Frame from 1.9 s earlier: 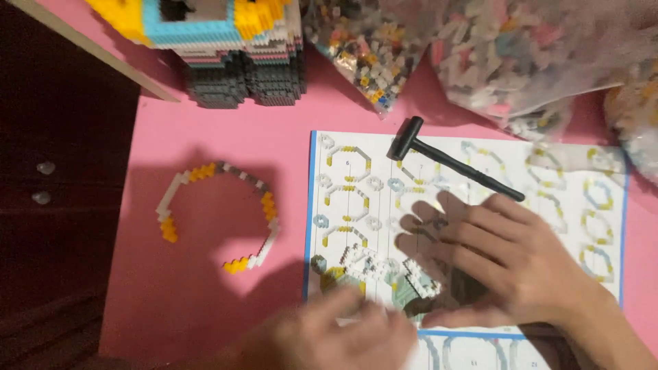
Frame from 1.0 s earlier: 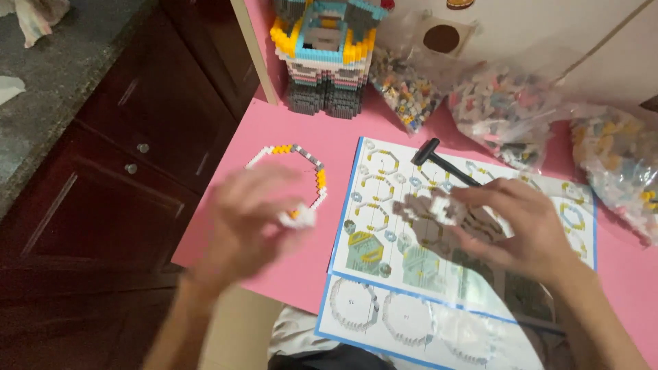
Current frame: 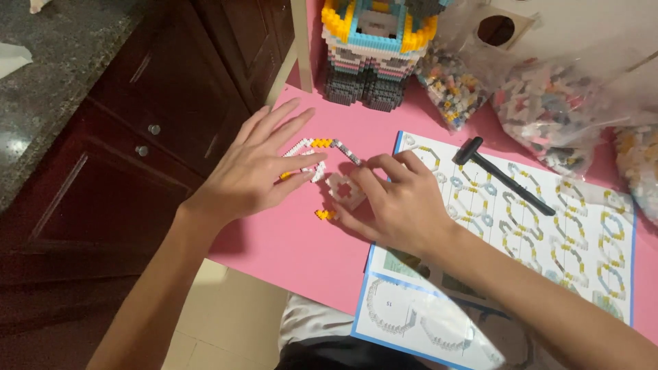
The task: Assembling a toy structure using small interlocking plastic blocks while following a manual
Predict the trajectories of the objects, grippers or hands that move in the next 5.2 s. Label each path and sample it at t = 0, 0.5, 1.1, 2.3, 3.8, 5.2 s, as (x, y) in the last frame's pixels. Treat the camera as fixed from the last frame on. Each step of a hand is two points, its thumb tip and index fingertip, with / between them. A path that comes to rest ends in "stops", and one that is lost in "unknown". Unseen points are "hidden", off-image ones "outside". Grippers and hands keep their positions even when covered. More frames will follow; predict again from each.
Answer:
C-shaped yellow, white and grey block frame: (323, 177) (322, 176) (321, 176) (329, 201) stops
small white block ring: (313, 165) (314, 162) (316, 161) (307, 200) stops
left hand: (309, 172)/(329, 155) (311, 163)/(323, 150) (312, 172)/(316, 133) (316, 213)/(303, 194) (322, 228)/(298, 181) (318, 228)/(303, 174)
right hand: (326, 205)/(345, 170) (321, 218)/(340, 180) (324, 219)/(343, 173) (350, 216)/(344, 187) (346, 214)/(340, 179) (357, 218)/(352, 180)

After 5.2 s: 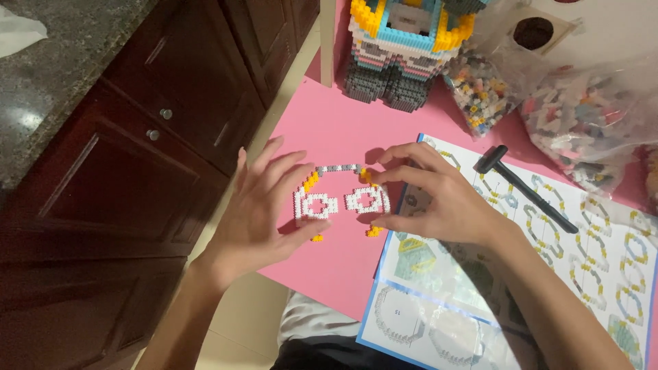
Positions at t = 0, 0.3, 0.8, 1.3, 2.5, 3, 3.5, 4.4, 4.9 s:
C-shaped yellow, white and grey block frame: (341, 200) (343, 203) (337, 190) (348, 148) (343, 141) (331, 148) stops
small white block ring: (319, 206) (324, 206) (317, 193) (329, 137) (325, 130) (324, 130) (327, 134) (323, 128) (323, 127)
small white block ring: (365, 200) (365, 202) (359, 199) (362, 161) (361, 161) (361, 161) (346, 163) (333, 164) (336, 164)
left hand: (329, 230)/(317, 173) (352, 261)/(329, 193) (346, 256)/(321, 181) (316, 196)/(339, 132) (375, 179)/(323, 75) (348, 191)/(320, 87) (318, 140)/(314, 129) (327, 120)/(316, 119) (321, 117)/(314, 120)
right hand: (370, 223)/(368, 184) (375, 244)/(363, 177) (376, 275)/(355, 196) (332, 224)/(362, 157) (457, 348)/(479, 366) outside (349, 180)/(352, 159) (322, 170)/(346, 153) (338, 163)/(340, 150)

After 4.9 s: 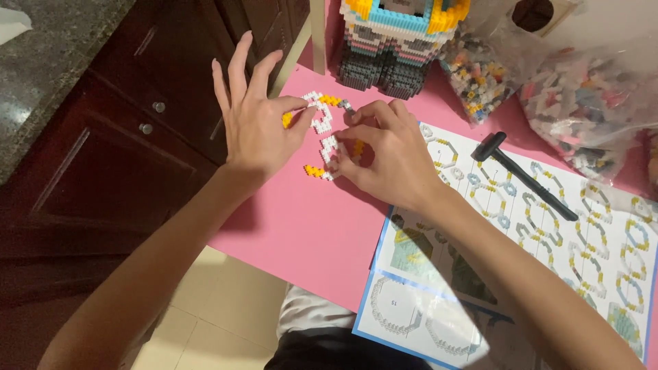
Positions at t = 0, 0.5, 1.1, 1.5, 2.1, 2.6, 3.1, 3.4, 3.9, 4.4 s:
left hand: (316, 104)/(309, 109) (301, 92)/(297, 106) (410, 242)/(398, 245) (491, 185)/(491, 180) (477, 112)/(474, 118) (463, 94)/(454, 110) (446, 90)/(461, 104) (474, 124)/(472, 140) (431, 253)/(424, 220) (426, 254)/(420, 229)
right hand: (334, 152)/(336, 139) (372, 138)/(367, 127) (500, 213)/(500, 217) (501, 226)/(507, 224) (489, 238)/(521, 240) (491, 234)/(520, 240) (496, 228)/(519, 238) (503, 209)/(520, 210) (536, 198)/(544, 180) (542, 197)/(547, 189)

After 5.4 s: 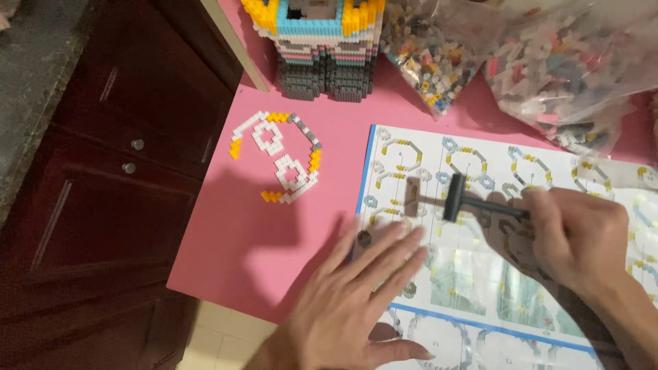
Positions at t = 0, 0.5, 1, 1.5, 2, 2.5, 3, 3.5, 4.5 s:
black toy hammer: (499, 209) (530, 179) (544, 173) (494, 199) (401, 193) (394, 189) (394, 184) (392, 183) (392, 178)
left hand: (427, 342)/(422, 243) (426, 315)/(413, 221) (457, 282)/(414, 196) (450, 280)/(413, 207) (432, 272)/(406, 223) (413, 251)/(382, 168) (407, 242)/(383, 164) (404, 235)/(381, 162) (382, 214)/(377, 207)
right hand: (542, 192)/(540, 230) (547, 179)/(575, 227) (587, 170)/(576, 221) (501, 215)/(508, 213) (400, 192)/(427, 181) (433, 227)/(458, 217) (432, 242)/(444, 220) (436, 233)/(449, 211) (470, 229)/(489, 245)

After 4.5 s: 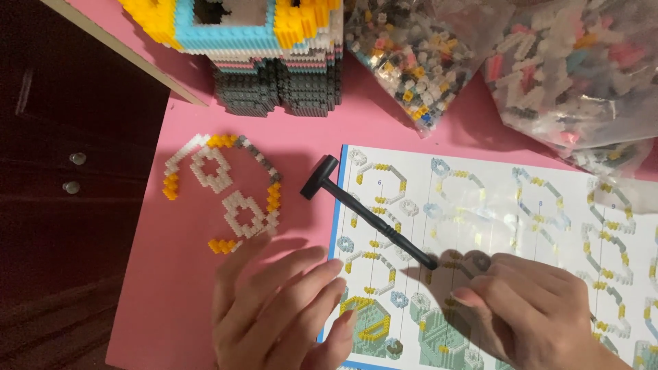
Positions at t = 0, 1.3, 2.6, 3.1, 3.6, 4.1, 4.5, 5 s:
left hand: (346, 312)/(342, 287) (320, 305)/(312, 293) outside (465, 351)/(467, 359) (440, 303)/(455, 291) (423, 283)/(430, 277) (413, 266)/(420, 285) (416, 270)/(426, 278)
right hand: (464, 291)/(487, 306) outside/(637, 297) outside/(657, 64) unknown

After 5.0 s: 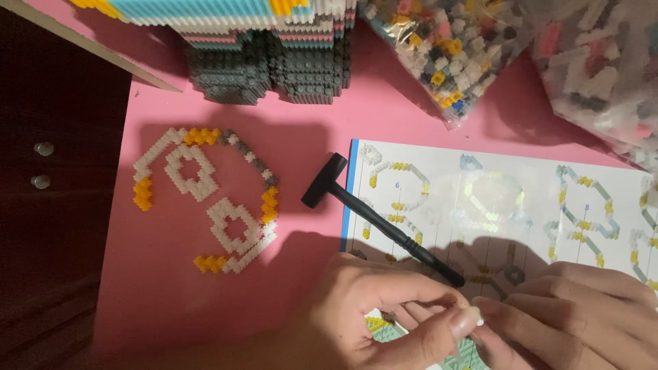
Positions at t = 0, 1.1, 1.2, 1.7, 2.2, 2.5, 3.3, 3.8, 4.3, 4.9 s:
tiny white block piece: (477, 320) (460, 304) (456, 299) (468, 334) outside outside outside outside (483, 356) (473, 299)
tiny pale block: hidden hidden hidden hidden hidden hidden hidden outside (512, 95) (507, 263)
left hand: (465, 320)/(472, 320) (467, 316)/(477, 288) (459, 312)/(476, 291) (479, 346)/(483, 318) outside outside outside outside outside/(502, 335) (480, 323)/(487, 300)
right hand: (468, 327)/(479, 302) (456, 320)/(473, 304) (469, 334)/(485, 300) outside/(642, 263) outside outside outside outside (528, 252)/(521, 243) (520, 279)/(516, 258)

